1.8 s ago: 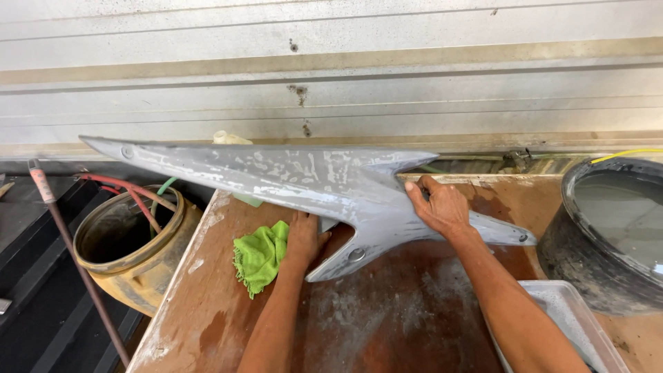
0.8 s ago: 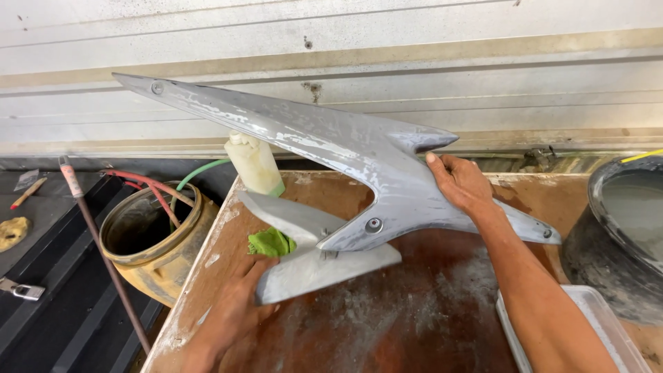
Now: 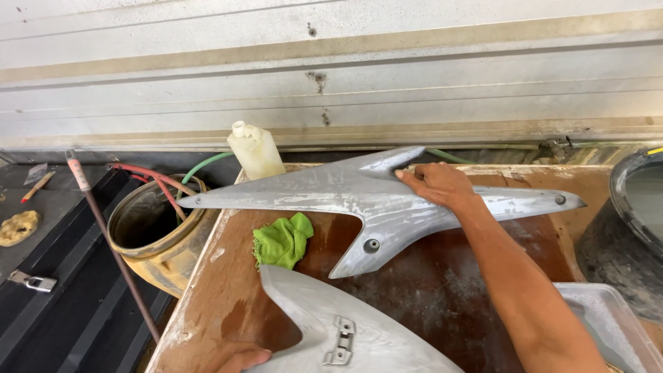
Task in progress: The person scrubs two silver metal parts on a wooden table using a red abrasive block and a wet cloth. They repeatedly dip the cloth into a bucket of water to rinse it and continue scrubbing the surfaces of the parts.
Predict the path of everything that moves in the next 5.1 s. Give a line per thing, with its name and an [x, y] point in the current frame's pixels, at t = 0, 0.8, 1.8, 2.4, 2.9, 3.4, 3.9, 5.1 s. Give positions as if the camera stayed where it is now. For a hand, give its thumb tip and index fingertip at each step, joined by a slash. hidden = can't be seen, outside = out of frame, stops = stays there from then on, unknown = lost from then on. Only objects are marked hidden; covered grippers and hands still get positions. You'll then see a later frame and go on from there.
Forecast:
long silver fairing panel: [375, 195] [368, 197] [370, 209] stops
V-shaped silver panel: [331, 337] [355, 345] [372, 312] [387, 283] [389, 291] [392, 299] [397, 304] [407, 308]
left hand: [260, 372]/[268, 363] outside/[287, 371] [327, 371]/[330, 364] outside/[361, 313] [386, 350]/[376, 319] [384, 353]/[377, 328] [414, 362]/[390, 323] outside/[429, 338]
right hand: [398, 173]/[420, 190] [395, 167]/[411, 186] [393, 243]/[408, 258] [405, 266]/[407, 247] [402, 267]/[399, 254] [416, 297]/[409, 289] outside outside

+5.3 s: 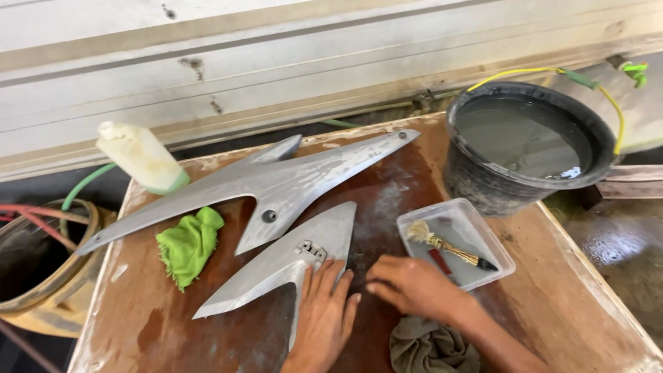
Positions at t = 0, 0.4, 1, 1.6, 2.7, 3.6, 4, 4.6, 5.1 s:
red abrasive block: [439, 260] [436, 255] [427, 243] [421, 250] [423, 236] [426, 251] [416, 245] [425, 242] [370, 230]
left hand: [355, 297]/[350, 275] [411, 271]/[411, 250] [415, 262]/[412, 234] [419, 261]/[419, 249] [412, 256]/[412, 259] [415, 248]/[423, 240] [405, 259]/[410, 238] [315, 263]/[321, 253] [305, 255]/[284, 235]
right hand: [375, 286]/[375, 283] [442, 264]/[453, 265] [422, 258]/[423, 249] [428, 261]/[428, 259] [425, 262]/[413, 236] [417, 264]/[410, 254] [419, 262]/[410, 253] [426, 259]/[422, 255] [374, 250]/[361, 233]

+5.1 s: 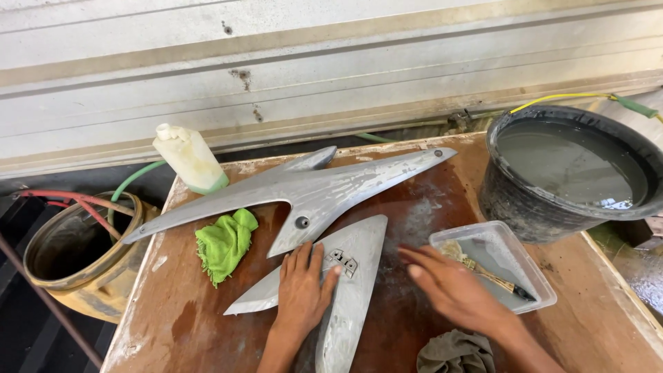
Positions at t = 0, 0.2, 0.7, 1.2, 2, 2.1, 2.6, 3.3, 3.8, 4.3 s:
V-shaped silver panel: [336, 268] [334, 268] [327, 285] stops
red abrasive block: [409, 250] [368, 248] hidden hidden [343, 273] [348, 277] [348, 274] [347, 270] [376, 245] [379, 250]
left hand: [341, 268]/[320, 246] [346, 272]/[322, 245] [326, 288]/[316, 257] stops
right hand: [412, 270]/[399, 252] [372, 270]/[360, 248] [361, 296]/[353, 270] [367, 287]/[361, 262] [353, 292]/[339, 275] [355, 294]/[341, 277] [355, 284]/[345, 269] [355, 283]/[343, 266] [372, 268]/[368, 249] [379, 273]/[374, 253]

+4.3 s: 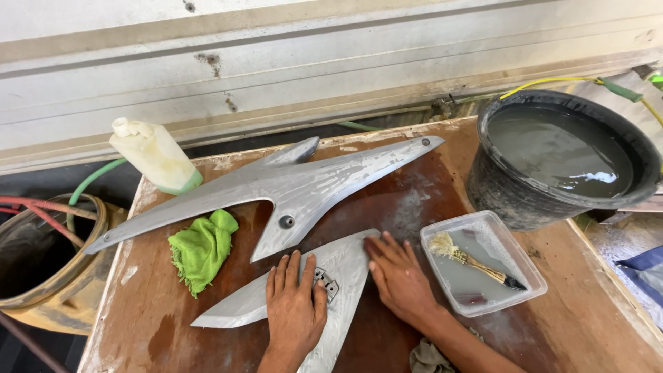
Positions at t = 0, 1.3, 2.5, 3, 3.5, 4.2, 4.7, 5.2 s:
red abrasive block: [371, 245] [384, 235] [352, 283] [352, 286] [348, 284] [344, 276] [349, 281] [344, 279]
right hand: [372, 269]/[366, 248] [382, 254]/[378, 236] [357, 302]/[342, 288] [356, 298]/[342, 289] [354, 297]/[339, 287] [351, 291]/[335, 279] [350, 298]/[338, 286] [352, 294]/[336, 280]

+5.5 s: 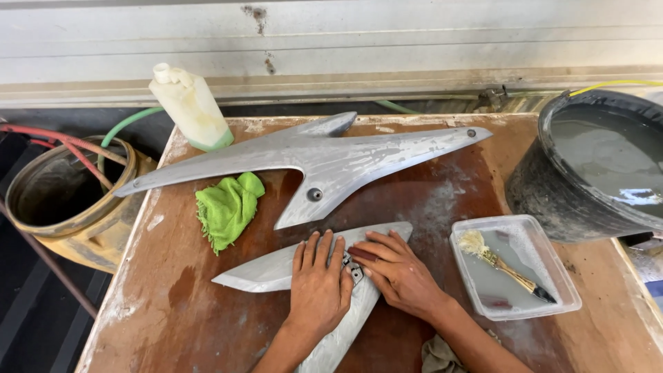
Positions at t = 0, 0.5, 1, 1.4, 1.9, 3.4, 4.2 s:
red abrasive block: [363, 254] [365, 262] [369, 259] [376, 251] [378, 245] [414, 229] [410, 238]
right hand: [369, 272]/[353, 260] [368, 275]/[353, 267] [374, 273]/[359, 268] [374, 270]/[362, 257] [379, 267]/[372, 246] [409, 245]/[410, 229] [411, 254]/[406, 236]

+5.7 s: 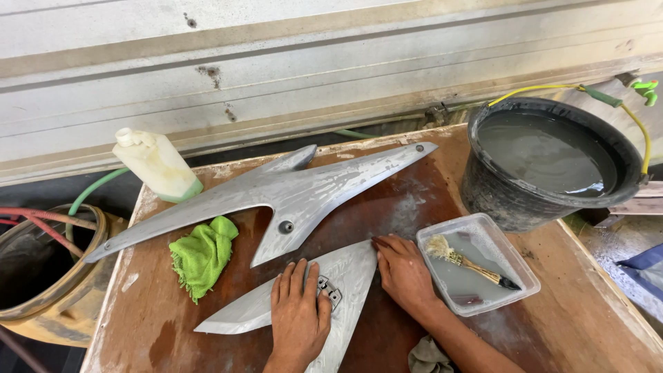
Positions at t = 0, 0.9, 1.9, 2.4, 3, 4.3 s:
red abrasive block: [380, 242] [360, 244] [371, 248] [376, 249] [377, 256] [385, 241]
left hand: [325, 295]/[314, 267] [326, 295]/[315, 268] [345, 299]/[322, 268] [338, 300]/[334, 268] stops
right hand: [380, 258]/[375, 247] [364, 258]/[359, 248] [376, 264]/[368, 250] [379, 271]/[368, 254] [382, 273]/[374, 255] [387, 259]/[381, 241]

